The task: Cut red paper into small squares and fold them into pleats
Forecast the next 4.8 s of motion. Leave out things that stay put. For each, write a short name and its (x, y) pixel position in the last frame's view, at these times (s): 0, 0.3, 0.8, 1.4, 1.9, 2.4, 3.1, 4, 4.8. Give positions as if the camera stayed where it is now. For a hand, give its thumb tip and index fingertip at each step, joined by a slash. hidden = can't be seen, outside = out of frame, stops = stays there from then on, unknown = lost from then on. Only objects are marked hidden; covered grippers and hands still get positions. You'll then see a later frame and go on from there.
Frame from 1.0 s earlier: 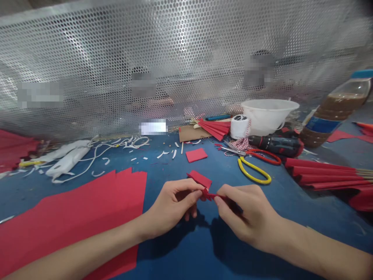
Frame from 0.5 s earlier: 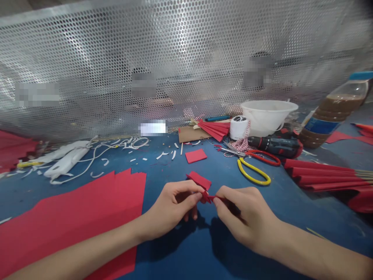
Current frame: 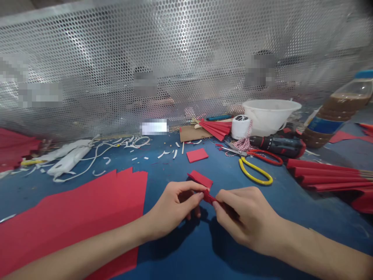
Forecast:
folded red paper strip: (200, 179) (200, 179) (200, 179) (200, 179) (201, 182) (197, 184) (188, 180) (202, 197) (207, 199)
small pleated red paper piece: (207, 196) (198, 192) (208, 209) (203, 203) (204, 207) (204, 207) hidden hidden hidden
small pleated red paper piece: (213, 200) (219, 179) (215, 203) (214, 202) (216, 204) (216, 205) hidden hidden hidden
left hand: (203, 194)/(209, 193) (197, 187)/(203, 185) (205, 203)/(209, 208) (203, 208)/(212, 203) (195, 190)/(202, 185) (200, 183)/(201, 184) (189, 172)/(191, 174) (204, 191)/(205, 194) (207, 197)/(210, 212)
right hand: (217, 205)/(229, 219) (220, 178)/(234, 192) (216, 196)/(215, 203) (221, 202)/(218, 206) (218, 195)/(218, 200) (215, 190)/(210, 176) (219, 188)/(208, 191) (209, 193)/(211, 204) (210, 190)/(214, 199)

